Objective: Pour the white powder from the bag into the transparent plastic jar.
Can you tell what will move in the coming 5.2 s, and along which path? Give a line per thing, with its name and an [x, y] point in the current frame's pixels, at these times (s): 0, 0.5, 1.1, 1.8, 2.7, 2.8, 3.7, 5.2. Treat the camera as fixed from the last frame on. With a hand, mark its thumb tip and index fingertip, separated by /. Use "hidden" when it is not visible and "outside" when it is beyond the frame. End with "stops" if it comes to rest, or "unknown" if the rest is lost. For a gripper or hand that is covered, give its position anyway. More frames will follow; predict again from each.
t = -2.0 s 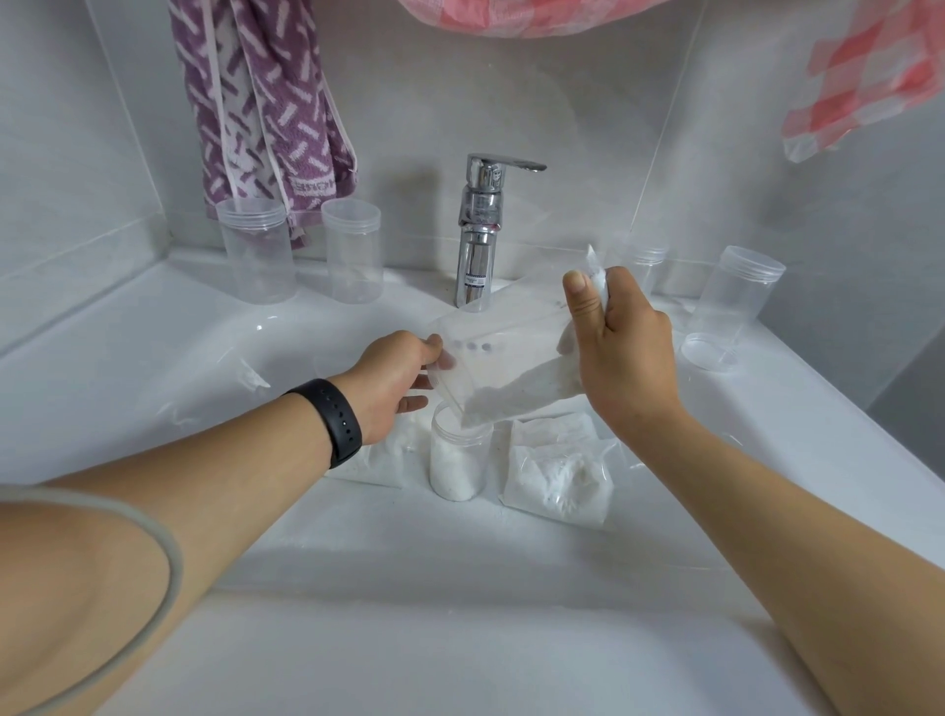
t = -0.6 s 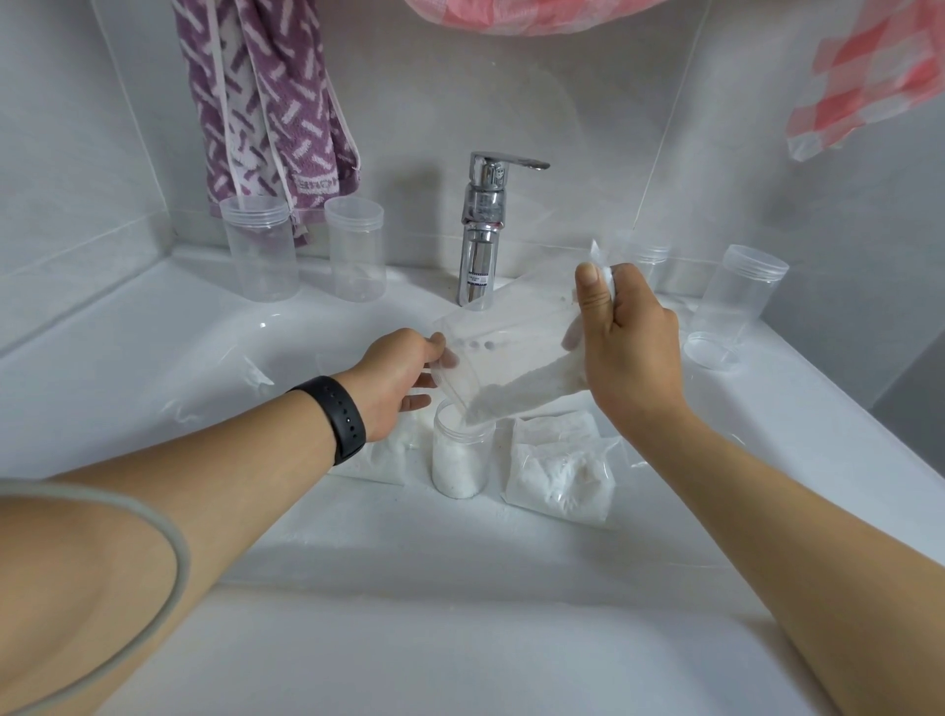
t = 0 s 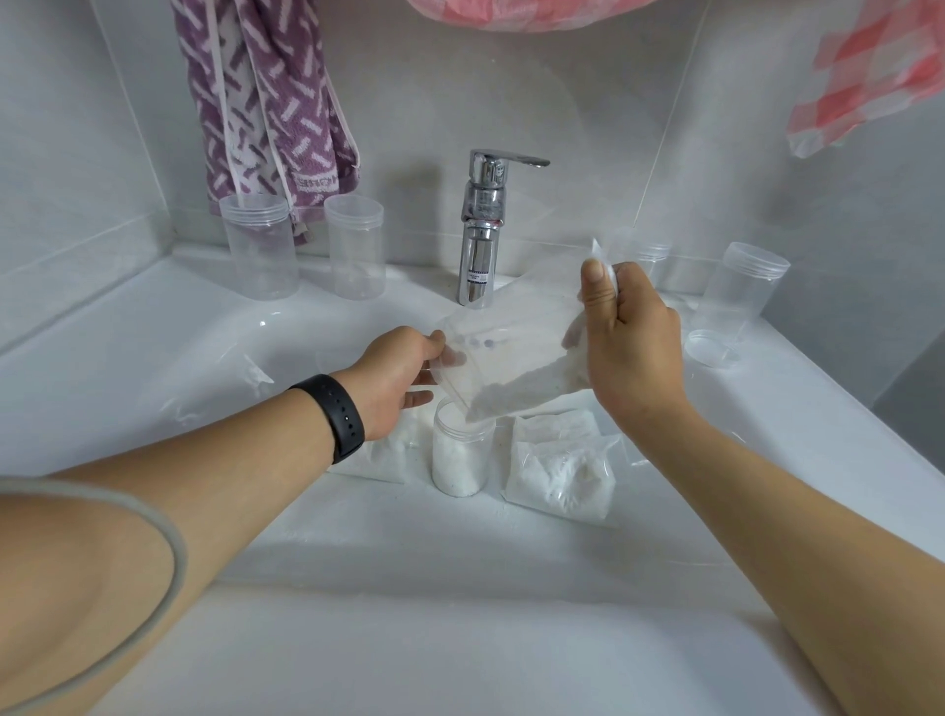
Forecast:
right hand: [596, 257]/[590, 306] [592, 268]/[585, 316] [594, 263]/[588, 313] [600, 257]/[584, 301] [607, 256]/[585, 297] [609, 257]/[585, 299] [632, 255]/[588, 291] [598, 254]/[590, 289]

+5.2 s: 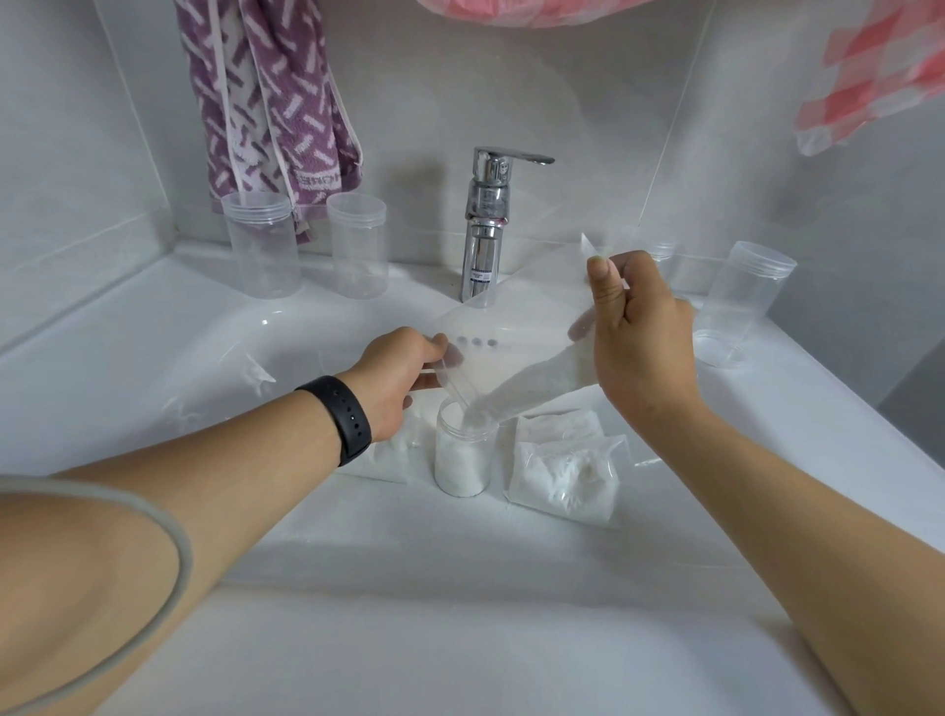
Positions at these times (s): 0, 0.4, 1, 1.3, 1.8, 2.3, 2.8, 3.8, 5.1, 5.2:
right hand: [603, 254]/[594, 290] [598, 256]/[595, 292] [601, 260]/[592, 297] [605, 257]/[594, 298] [602, 259]/[594, 298] [593, 263]/[601, 314] [589, 264]/[591, 294] [588, 264]/[595, 290] [602, 267]/[611, 302] [603, 268]/[611, 301]

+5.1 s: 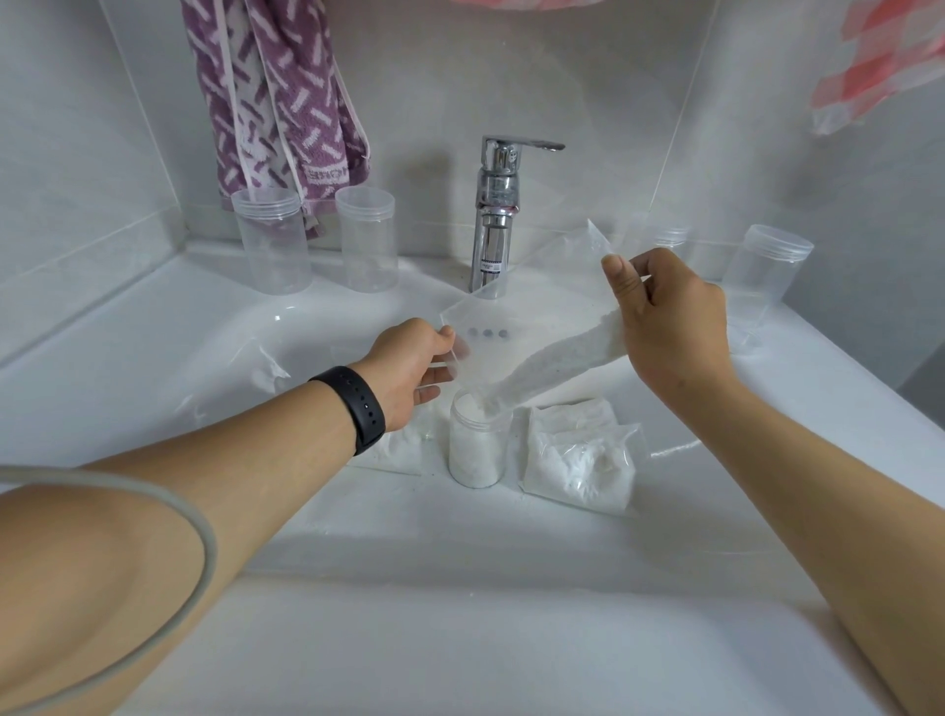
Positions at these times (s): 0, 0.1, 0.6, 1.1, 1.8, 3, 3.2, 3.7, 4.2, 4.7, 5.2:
right hand: [616, 253]/[625, 288] [617, 253]/[625, 288] [622, 252]/[636, 289] [621, 254]/[636, 285] [611, 250]/[627, 281] [607, 250]/[623, 278] [608, 247]/[624, 275] [605, 248]/[623, 271] stops

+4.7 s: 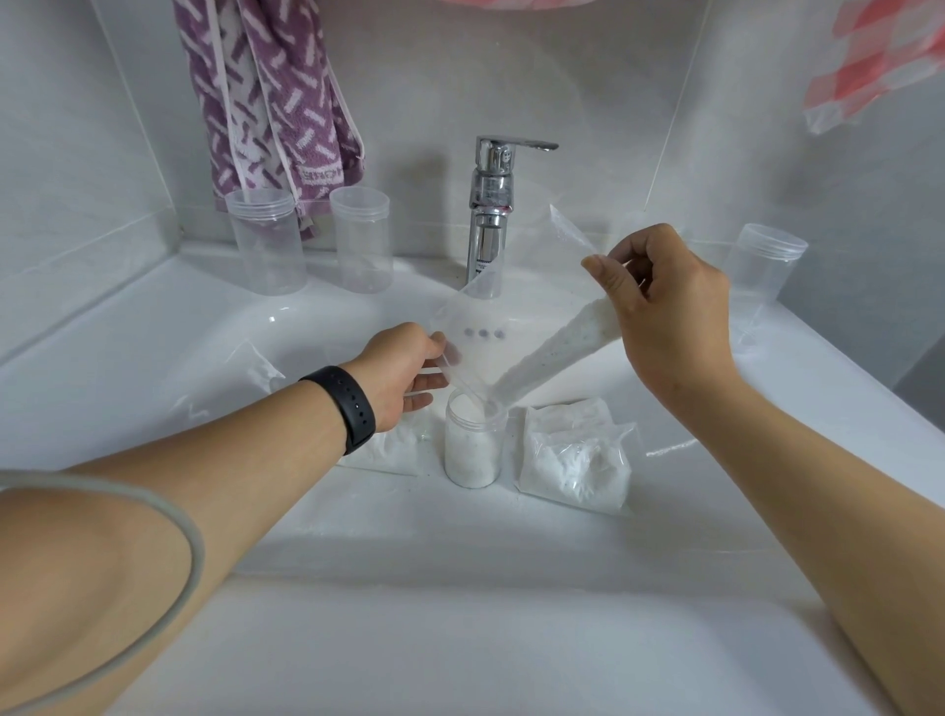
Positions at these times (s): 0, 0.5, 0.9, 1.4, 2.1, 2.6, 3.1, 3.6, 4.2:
right hand: [594, 258]/[612, 270] [594, 258]/[611, 266] [597, 254]/[615, 261] [594, 253]/[613, 260] [599, 251]/[619, 257] [600, 256]/[608, 252] [611, 250]/[599, 262] [626, 260]/[593, 239] [625, 263]/[607, 231]

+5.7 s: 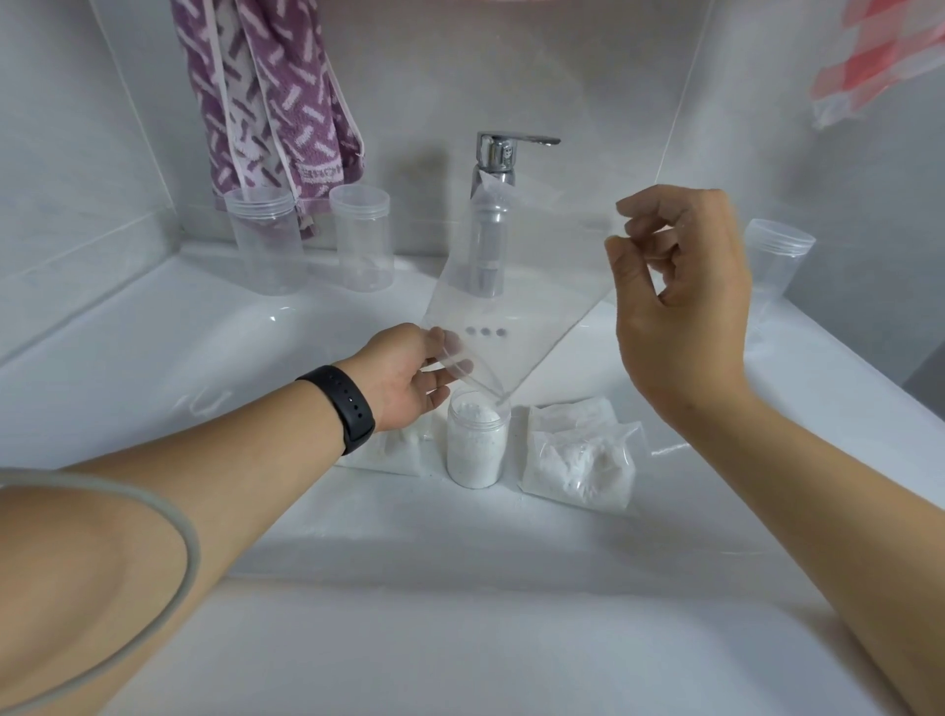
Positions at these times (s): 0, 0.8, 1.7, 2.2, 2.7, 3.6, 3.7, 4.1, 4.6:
clear plastic zip bag: [512, 289] [524, 292] [553, 324] [531, 327] [532, 304] [528, 340] [526, 339] [561, 353] outside
left hand: [436, 354]/[454, 346] [446, 319]/[459, 324] [538, 339]/[534, 326] [500, 307]/[508, 319] [469, 316]/[487, 300] [470, 330]/[477, 302] [473, 328]/[475, 296] [500, 336]/[521, 291] outside
right hand: [624, 253]/[620, 222] [618, 281]/[597, 253] [560, 290]/[545, 303] [568, 304]/[570, 306] [585, 310]/[575, 301] [569, 331]/[565, 301] [568, 338]/[565, 300] [598, 373]/[595, 333] outside

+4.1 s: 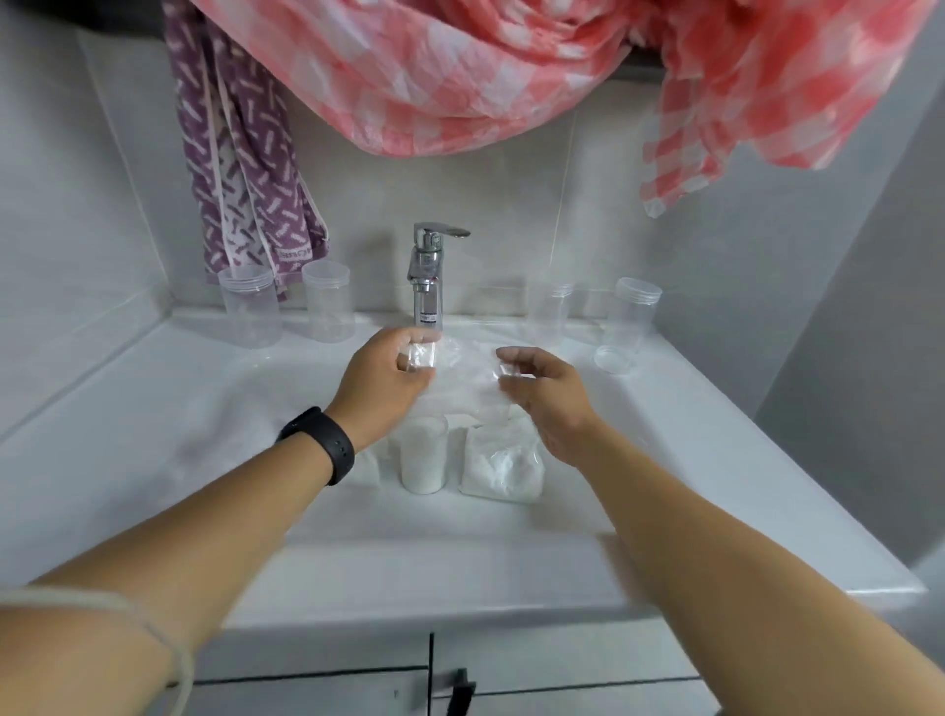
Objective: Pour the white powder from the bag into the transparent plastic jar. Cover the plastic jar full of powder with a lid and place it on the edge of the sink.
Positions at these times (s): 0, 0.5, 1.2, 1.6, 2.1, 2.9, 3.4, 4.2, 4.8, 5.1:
clear plastic zip bag: [467, 378] [779, 489] outside outside outside outside hidden hidden hidden hidden
left hand: [428, 369]/[440, 338] [681, 460]/[716, 413] outside outside outside outside [709, 351]/[716, 341] [429, 381]/[432, 358] [424, 455]/[432, 405] [427, 469]/[431, 432]
right hand: [501, 392]/[496, 364] [770, 484]/[764, 434] outside outside outside outside [756, 421]/[798, 429] [480, 374]/[471, 360] [579, 372]/[602, 360] [585, 360]/[606, 354]

